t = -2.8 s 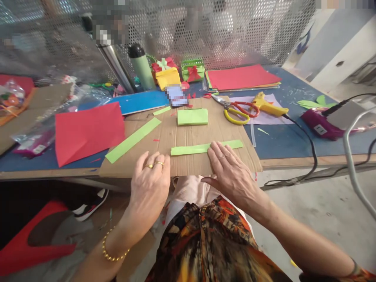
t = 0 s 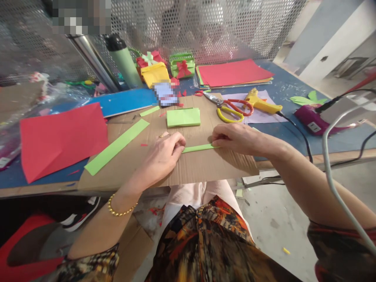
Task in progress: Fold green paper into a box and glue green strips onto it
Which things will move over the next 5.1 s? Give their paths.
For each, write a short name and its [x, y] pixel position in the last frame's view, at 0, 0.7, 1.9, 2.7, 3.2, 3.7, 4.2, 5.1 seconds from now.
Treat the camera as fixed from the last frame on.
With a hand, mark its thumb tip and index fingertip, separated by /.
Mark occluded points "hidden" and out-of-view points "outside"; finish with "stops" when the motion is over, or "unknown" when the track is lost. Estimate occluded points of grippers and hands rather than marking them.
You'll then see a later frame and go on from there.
narrow folded green paper strip: [201, 147] [200, 148] [201, 147] [202, 147] [192, 148] [204, 147] [194, 147] [194, 146]
left hand: [180, 146]/[183, 148] [178, 146]/[181, 149] [168, 146]/[170, 150] [176, 161]/[182, 153] [204, 166]/[189, 152] [204, 167]/[197, 143] [208, 168]/[198, 143] [192, 162]/[180, 145]
right hand: [215, 142]/[216, 145] [215, 142]/[216, 144] [226, 137]/[222, 141] [225, 141]/[223, 146] [200, 172]/[200, 149] [211, 185]/[211, 151] [204, 174]/[205, 150] [198, 180]/[203, 150]

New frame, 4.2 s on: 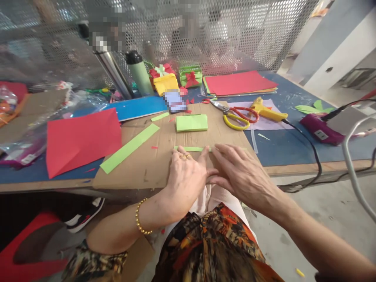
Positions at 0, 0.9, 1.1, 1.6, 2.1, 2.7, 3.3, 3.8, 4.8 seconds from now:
narrow folded green paper strip: [202, 150] [202, 149] [201, 149] [194, 147] [209, 149] [212, 149] [203, 138] [193, 94] [201, 125]
left hand: [215, 171]/[205, 147] [200, 164]/[188, 148] [192, 162]/[178, 146] [229, 189]/[211, 149] [209, 183]/[193, 146] [210, 179]/[194, 145] [185, 151]/[173, 133] [201, 91]/[197, 96] [197, 102]/[191, 105]
right hand: [212, 176]/[213, 153] [206, 182]/[211, 153] [206, 180]/[210, 153] [208, 174]/[211, 154] [219, 182]/[221, 155] [226, 164]/[233, 163] [214, 142]/[217, 145] [200, 120]/[206, 118] [229, 116]/[229, 113]

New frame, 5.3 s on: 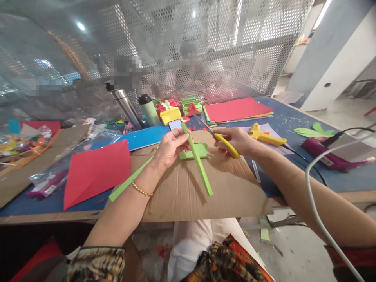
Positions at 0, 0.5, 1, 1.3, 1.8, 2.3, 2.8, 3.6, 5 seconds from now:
narrow folded green paper strip: [197, 159] [199, 158] [205, 153] [203, 153] [203, 156] [203, 157] [202, 156] [180, 170] [200, 154]
scissors with red and yellow handles: [217, 139] [216, 142] [213, 151] [211, 152] [210, 153] [210, 153] [209, 154] [229, 137] [244, 144]
left hand: [193, 135]/[190, 135] [189, 129]/[184, 132] [190, 132]/[186, 136] [191, 132]/[184, 137] [192, 132]/[186, 137] [192, 132]/[186, 138] [192, 131]/[185, 138] [199, 140]/[195, 138] [200, 161]/[194, 166]
right hand: [214, 145]/[211, 141] [204, 142]/[207, 143] [198, 155]/[203, 153] [197, 157]/[202, 154] [196, 158]/[203, 155] [196, 158]/[203, 155] [195, 158]/[204, 156] [231, 137]/[231, 134] [208, 146]/[212, 151]

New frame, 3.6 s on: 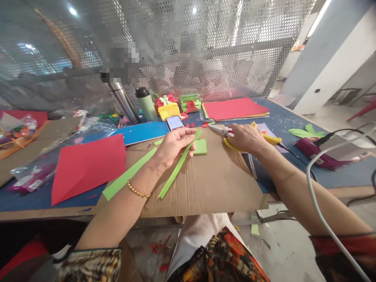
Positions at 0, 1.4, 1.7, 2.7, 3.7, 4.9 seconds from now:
narrow folded green paper strip: [179, 166] [199, 151] [176, 164] [226, 116] [228, 120] [194, 117]
scissors with red and yellow handles: [227, 136] [238, 140] stops
left hand: [199, 136]/[195, 134] [199, 157]/[193, 162] [203, 157]/[196, 161] [210, 148]/[200, 151] [205, 143]/[202, 141] [206, 144]/[198, 146]
right hand: [230, 135]/[229, 133] [207, 142]/[210, 148] [203, 148]/[203, 149] [201, 139]/[209, 147] [205, 135]/[214, 144] [200, 142]/[209, 156]

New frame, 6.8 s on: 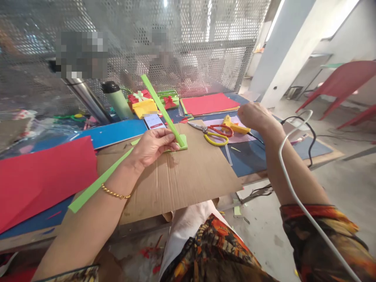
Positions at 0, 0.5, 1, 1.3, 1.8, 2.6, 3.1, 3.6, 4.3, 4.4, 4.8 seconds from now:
narrow folded green paper strip: [163, 110] [164, 112] [163, 111] [158, 110] [158, 110] [156, 108] [155, 110] [154, 110] [155, 109] [156, 111] [164, 112]
yellow hot glue gun: [235, 125] [235, 116] [232, 104] hidden [210, 132] [212, 132] [212, 136] [215, 137] [233, 122] [235, 118] [232, 122]
left hand: [181, 136]/[175, 138] [181, 137]/[175, 139] [179, 135]/[175, 137] [176, 130]/[172, 133] [176, 130]/[173, 133] [177, 132]/[172, 134] [177, 131]/[172, 133] [177, 131]/[172, 134] [176, 134]/[173, 133] [176, 136]/[173, 133] [179, 141]/[176, 133]
right hand: [239, 115]/[238, 120] [241, 122]/[240, 119] [232, 112]/[238, 106] [221, 125]/[222, 126] [210, 143]/[209, 143] [207, 144]/[213, 151] [206, 150]/[218, 157] [208, 152]/[221, 158] [224, 136]/[224, 127] [229, 130]/[231, 117] [233, 129]/[235, 121]

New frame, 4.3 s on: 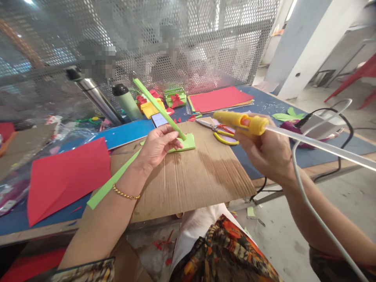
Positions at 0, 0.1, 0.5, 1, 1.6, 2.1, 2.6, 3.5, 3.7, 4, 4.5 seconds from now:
narrow folded green paper strip: [160, 109] [161, 110] [170, 111] [169, 104] [184, 102] [209, 107] [228, 97] [219, 102] [218, 102] [219, 100] [227, 97]
yellow hot glue gun: [243, 123] [247, 115] [244, 119] [244, 123] [251, 129] stops
folded green paper box: [184, 143] [184, 143] [184, 143] [184, 143] [184, 143] [184, 143] [181, 141] [182, 150] [183, 157] [181, 165] [182, 158]
left hand: [182, 134]/[179, 132] [183, 135]/[179, 133] [186, 141]/[182, 133] [179, 138]/[180, 130] [186, 143]/[191, 132] [190, 142]/[185, 132] [187, 150]/[183, 138] [185, 150]/[181, 146] [188, 154]/[181, 150] [188, 161]/[176, 157] [191, 152]/[187, 146]
right hand: [234, 135]/[235, 125] [240, 127]/[243, 113] [245, 125]/[248, 117] [246, 128]/[249, 123] [228, 126]/[229, 123] [182, 137]/[194, 140] [196, 123]/[205, 129] [193, 132]/[201, 136] [194, 132]/[202, 137] [194, 133]/[201, 138] [193, 130]/[202, 134]

